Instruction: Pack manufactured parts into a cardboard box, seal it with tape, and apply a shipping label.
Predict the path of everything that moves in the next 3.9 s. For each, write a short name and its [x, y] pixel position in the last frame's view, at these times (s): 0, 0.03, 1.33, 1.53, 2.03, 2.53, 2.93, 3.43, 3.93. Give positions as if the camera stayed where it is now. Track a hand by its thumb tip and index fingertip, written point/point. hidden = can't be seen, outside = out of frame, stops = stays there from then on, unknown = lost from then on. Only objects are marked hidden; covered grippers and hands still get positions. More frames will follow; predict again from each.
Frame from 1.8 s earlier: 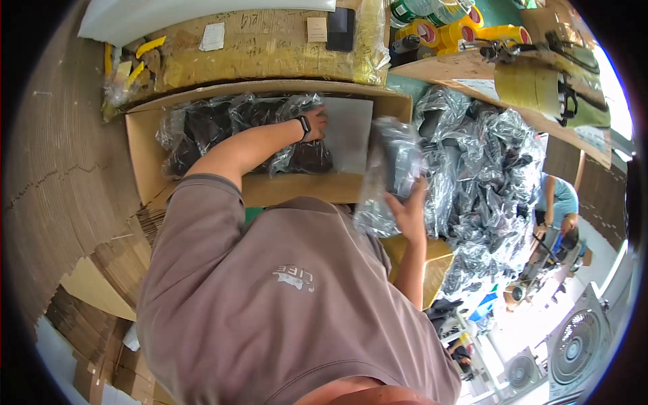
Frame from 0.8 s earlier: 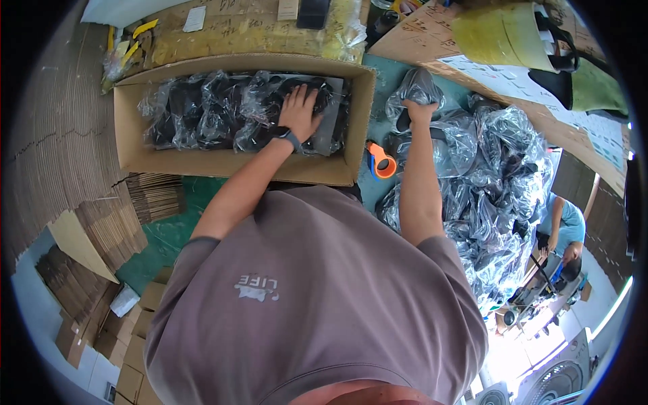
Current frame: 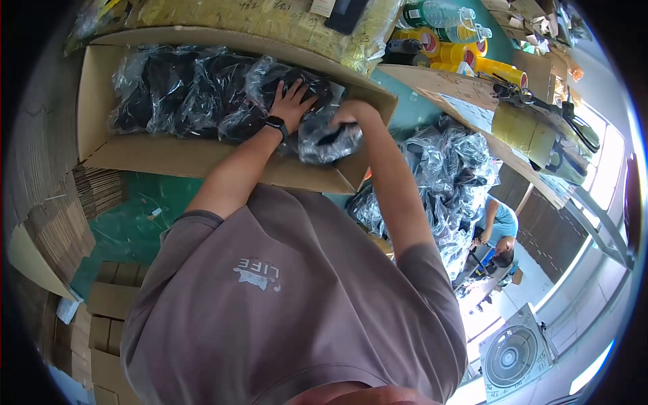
long cardboard box: [231, 109] [231, 109] [231, 109] [216, 94] [232, 95] [225, 81] [246, 95] [246, 89] [220, 98]
orange and blue tape dispenser: [363, 166] [363, 166] [363, 166] [363, 166] [363, 166] [363, 166] [363, 166] [364, 168] [296, 88]
black part in clear plastic bag: [329, 134] [328, 132] [303, 112] [303, 112] [303, 112] hidden hidden hidden hidden
left hand: [302, 120]/[317, 97] [301, 121]/[316, 97] [197, 88]/[183, 67] [127, 58]/[99, 50] [160, 99]/[145, 85] [208, 135]/[186, 107] [189, 110]/[164, 97] [212, 99]/[201, 83] [204, 100]/[212, 64]
right hand: [336, 128]/[345, 127] [332, 121]/[341, 122] [368, 118]/[383, 116] [305, 112]/[342, 105] [300, 192]/[308, 153] [304, 56]/[306, 31] [284, 131]/[299, 113] [356, 178]/[366, 174] [298, 91]/[315, 81]

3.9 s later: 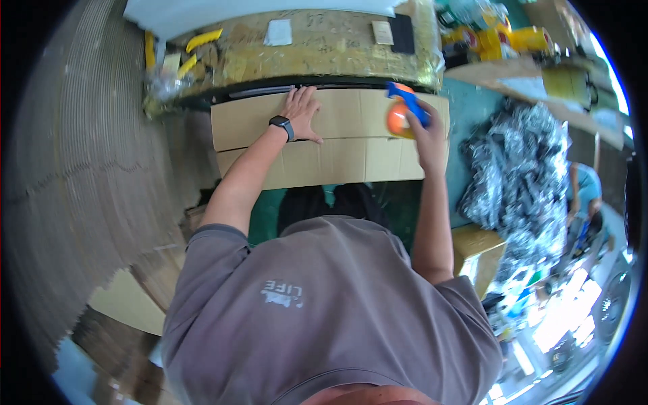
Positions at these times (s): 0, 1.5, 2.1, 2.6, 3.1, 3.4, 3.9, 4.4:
long cardboard box: [329, 138] [344, 146] [313, 161] [219, 185] [287, 150] [305, 156] [331, 160] [335, 159]
orange and blue tape dispenser: [405, 111] [408, 194] [417, 229] [243, 206] [206, 155] [268, 160] [417, 180] [410, 162]
left hand: [320, 140]/[318, 107] [336, 181]/[327, 158] [328, 201]/[321, 196] [197, 209]/[209, 188] [201, 149]/[202, 149] [202, 130]/[196, 137] [386, 159]/[368, 139] [375, 160]/[360, 140]
right hand: [409, 113]/[416, 102] [406, 186]/[427, 169] [411, 229]/[413, 209] [263, 226]/[237, 203] [206, 166]/[203, 155] [277, 175]/[267, 158] [428, 196]/[421, 180] [413, 173]/[414, 160]

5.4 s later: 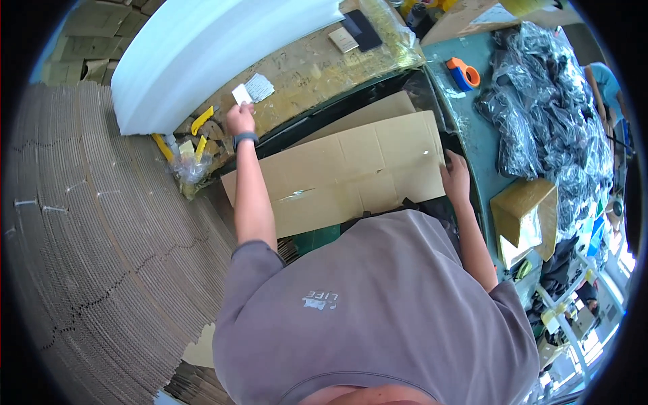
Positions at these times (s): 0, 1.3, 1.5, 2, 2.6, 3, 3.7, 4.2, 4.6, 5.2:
long cardboard box: [339, 174] [384, 166] [384, 166] [384, 166] [384, 166] [384, 166] [389, 164] [336, 185] [350, 284] [359, 377]
small white shipping label: [242, 95] [498, 189] [507, 189] [498, 194] [395, 208] [459, 158] hidden hidden hidden hidden
left hand: [246, 102]/[250, 107] [493, 191]/[482, 181] [507, 197]/[496, 188] [495, 209]/[489, 200] [397, 217]/[393, 213] [453, 161]/[460, 155] [357, 194]/[338, 178] [238, 188]/[237, 198] [248, 274]/[254, 275] [331, 353]/[339, 348]
right hand: [445, 164]/[450, 150] [503, 207]/[505, 210] [511, 207]/[511, 208] [505, 216]/[506, 215] [430, 122]/[437, 115] [461, 147]/[446, 153] [416, 123]/[421, 116] [433, 143]/[445, 152] [513, 141]/[504, 133] [365, 357]/[346, 326]

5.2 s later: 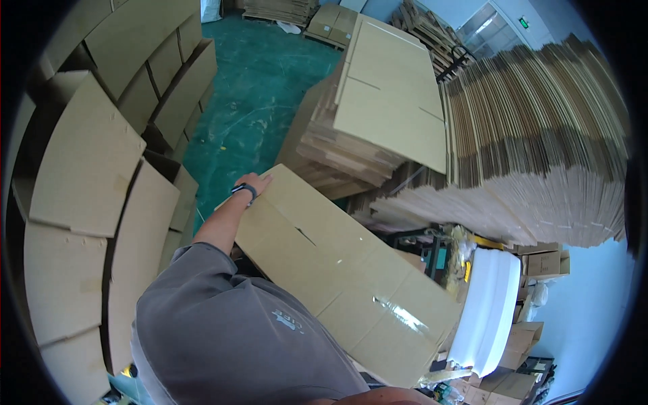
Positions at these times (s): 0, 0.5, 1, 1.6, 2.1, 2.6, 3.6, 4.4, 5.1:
long cardboard box: [344, 273] [298, 100] [286, 17] outside outside outside outside [331, 3] outside
left hand: [272, 176]/[256, 180] [202, 99]/[193, 116] [187, 59]/[182, 75] [229, 9]/[223, 19] outside outside outside [321, 4]/[317, 5] [329, 11]/[326, 11]
right hand: [471, 351]/[467, 341] [415, 148]/[412, 150] outside outside [338, 16]/[334, 14] [341, 10]/[335, 12] outside [336, 6]/[341, 11] [342, 17]/[344, 19]

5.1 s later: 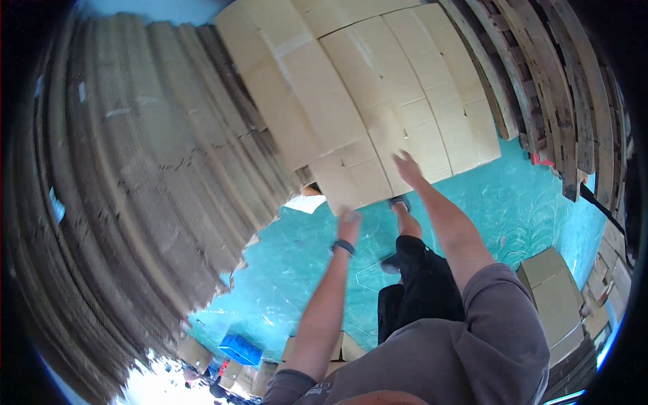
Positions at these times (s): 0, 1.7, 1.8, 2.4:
left hand: [377, 210]/[368, 204] outside outside outside
right hand: [412, 163]/[417, 152] outside outside outside

